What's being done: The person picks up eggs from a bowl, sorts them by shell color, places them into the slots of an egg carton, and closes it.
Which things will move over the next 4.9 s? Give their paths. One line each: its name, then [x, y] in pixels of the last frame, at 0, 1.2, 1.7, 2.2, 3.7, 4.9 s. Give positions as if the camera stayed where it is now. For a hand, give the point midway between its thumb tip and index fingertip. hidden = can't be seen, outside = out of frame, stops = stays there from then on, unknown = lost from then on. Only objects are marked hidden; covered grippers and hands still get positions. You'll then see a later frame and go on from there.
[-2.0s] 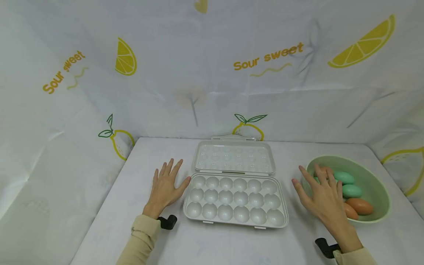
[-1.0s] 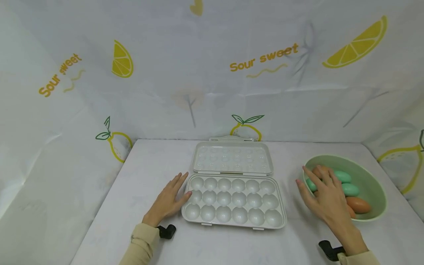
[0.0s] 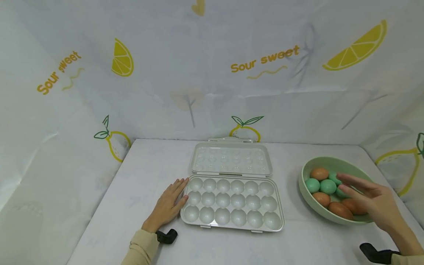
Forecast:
brown egg: [321, 199] [321, 199] [320, 199] [319, 198] [303, 173] [222, 175]
right hand: [347, 182] [324, 199] unknown

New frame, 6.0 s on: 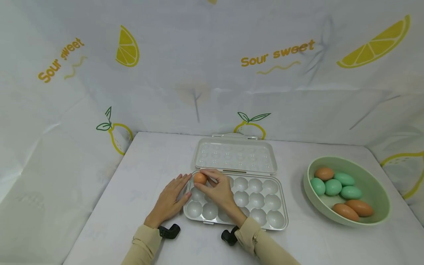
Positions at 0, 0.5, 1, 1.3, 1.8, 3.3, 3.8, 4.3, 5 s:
right hand: [201, 179] [203, 179] [202, 179] [202, 179] [203, 179] [270, 173] [320, 172] [351, 173] [339, 170]

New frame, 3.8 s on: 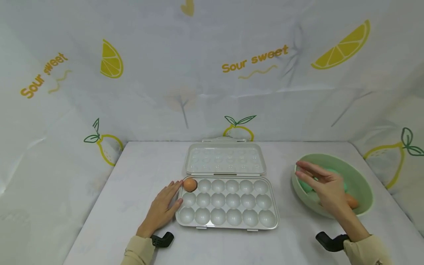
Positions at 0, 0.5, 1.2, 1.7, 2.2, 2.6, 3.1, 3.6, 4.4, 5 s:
brown egg: [310, 171] [310, 171] [310, 171] [310, 170] [309, 170] [309, 171] [306, 170] [306, 163] [300, 159] [281, 156]
right hand: [304, 169] [333, 168] [323, 166] [317, 168] [314, 169] [311, 170] [311, 169] [311, 162] [306, 157] [287, 154]

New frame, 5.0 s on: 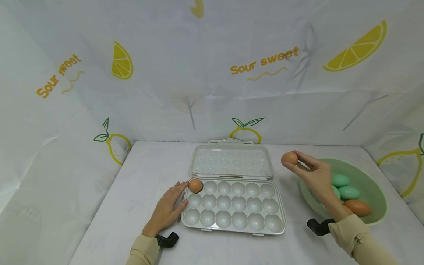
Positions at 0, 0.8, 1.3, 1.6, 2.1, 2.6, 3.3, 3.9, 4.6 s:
brown egg: [290, 160] [247, 164] [221, 171] [211, 176] [210, 184] stops
right hand: [296, 158] [253, 163] [224, 170] [213, 176] [213, 184] stops

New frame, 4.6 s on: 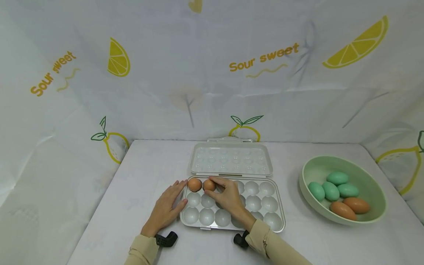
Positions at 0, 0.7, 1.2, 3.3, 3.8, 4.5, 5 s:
brown egg: [343, 211] [343, 211] [343, 211] hidden [344, 193] [325, 175] [301, 173]
right hand: [211, 185] [221, 185] [271, 179] unknown

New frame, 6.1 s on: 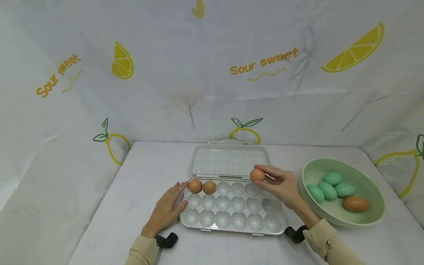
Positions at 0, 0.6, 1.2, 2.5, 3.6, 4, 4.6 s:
brown egg: [258, 176] [245, 186] [226, 183] [223, 186] stops
right hand: [262, 177] [250, 187] [228, 183] [224, 185] stops

